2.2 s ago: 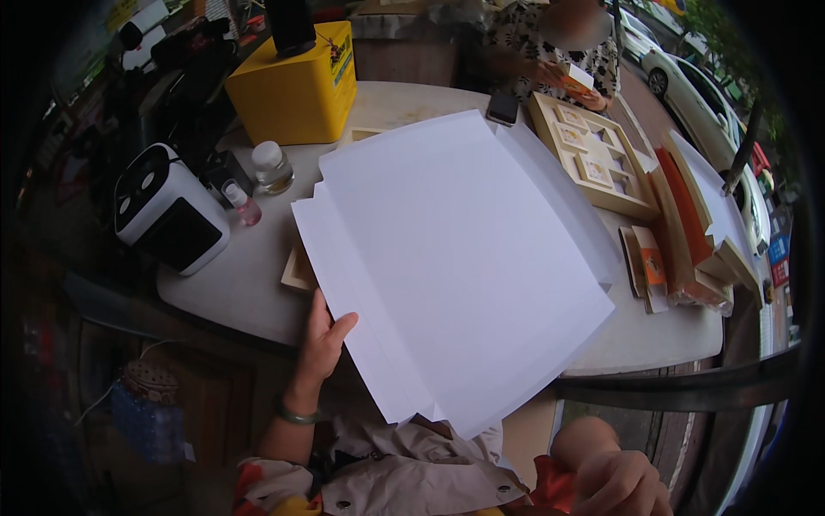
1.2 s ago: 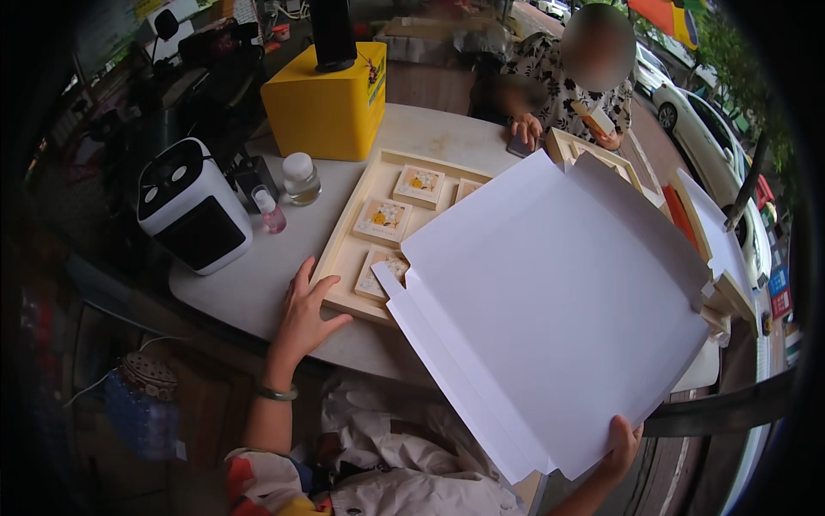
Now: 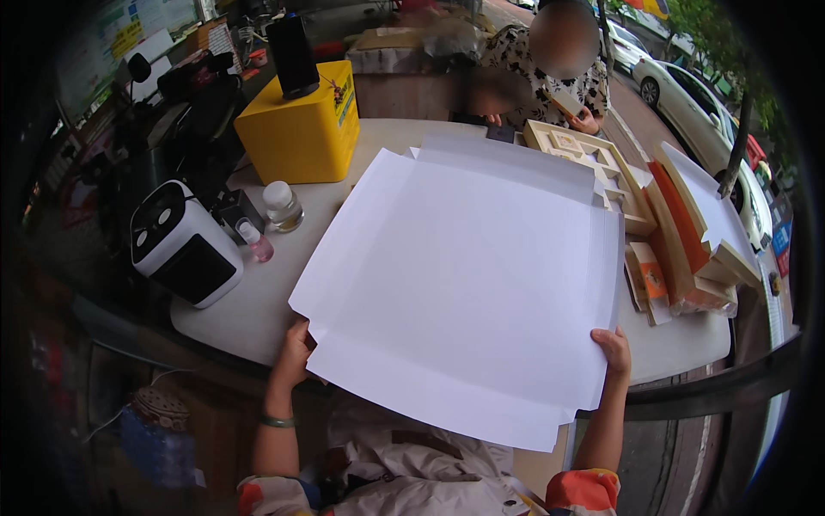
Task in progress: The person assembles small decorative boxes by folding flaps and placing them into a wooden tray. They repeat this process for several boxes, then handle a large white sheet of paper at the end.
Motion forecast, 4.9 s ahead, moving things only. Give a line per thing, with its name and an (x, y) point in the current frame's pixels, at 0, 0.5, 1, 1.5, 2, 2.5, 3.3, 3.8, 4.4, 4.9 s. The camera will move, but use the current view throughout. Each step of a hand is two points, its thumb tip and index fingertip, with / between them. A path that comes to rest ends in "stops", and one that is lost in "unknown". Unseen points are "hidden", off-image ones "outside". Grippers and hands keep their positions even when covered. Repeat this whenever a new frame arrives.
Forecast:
large white cardboard box blank: (467, 284) (493, 303) (499, 313) (501, 317) (497, 324) (445, 294) (441, 296) (448, 292) (445, 283) (446, 285)
wooden tray filled with small decorative boxes: (426, 250) (438, 253) (428, 246) (434, 228) (420, 202) (420, 202) hidden hidden hidden hidden
left hand: (334, 338)/(331, 322) (353, 350)/(350, 316) (334, 328)/(333, 318) (348, 306)/(338, 291) (337, 281)/(328, 271) (315, 313)/(316, 298) (382, 412)/(383, 404) (385, 407)/(394, 403) (393, 401)/(401, 395) (398, 405)/(407, 400)
right hand: (596, 334)/(588, 318) (604, 366)/(598, 346) (607, 381)/(600, 365) (607, 388)/(601, 370) (602, 391)/(597, 371) (574, 333)/(590, 306) (486, 423)/(484, 410) (585, 467)/(596, 453) (493, 435)/(508, 424) (489, 413)/(481, 404)

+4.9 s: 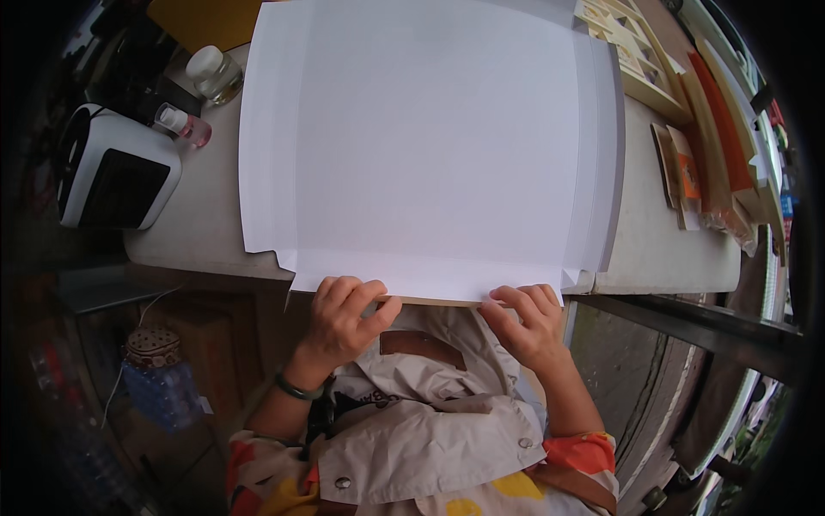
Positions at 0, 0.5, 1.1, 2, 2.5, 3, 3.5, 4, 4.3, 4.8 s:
large white cardboard box blank: (438, 135) (434, 133) (427, 130) (429, 122) (425, 129) (427, 132) (417, 128) (424, 123) (434, 131) (416, 111)
left hand: (381, 306)/(392, 300) (391, 306)/(404, 291) (346, 286)/(348, 277) (350, 254)/(351, 251) (390, 291)/(398, 261) (395, 285)/(405, 269) (358, 287)/(368, 273) (346, 289)/(351, 271) (238, 215)/(222, 192) (239, 211)/(246, 192)
right hand: (498, 314)/(490, 303) (454, 307)/(436, 290) (540, 294)/(533, 280) (566, 276)/(551, 250) (471, 295)/(471, 265) (455, 296)/(441, 274) (511, 294)/(500, 273) (526, 290)/(525, 272) (531, 307)/(534, 291) (561, 297)/(556, 291)

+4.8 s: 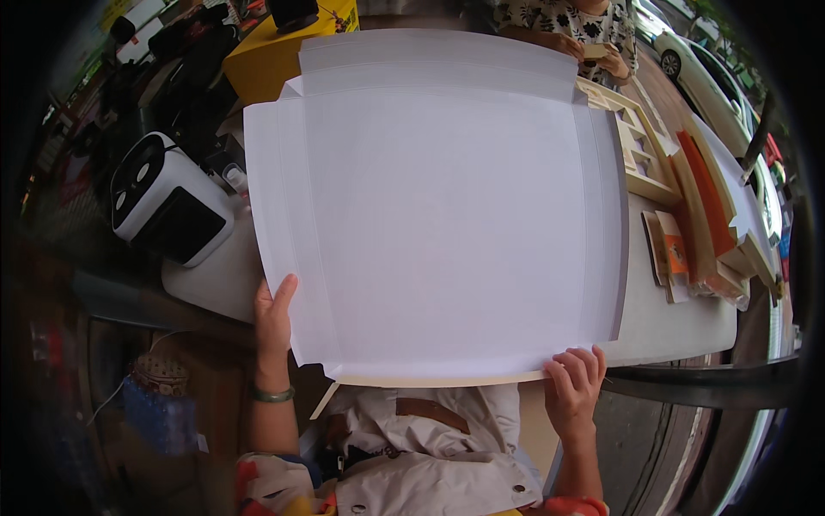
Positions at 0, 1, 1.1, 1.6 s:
left hand: (291, 276)/(298, 261) (407, 382)/(408, 374) (401, 373)/(406, 364) (420, 363)/(437, 353)
right hand: (555, 369)/(550, 364) (526, 379)/(521, 365) (526, 378)/(521, 363) (518, 366)/(520, 356)

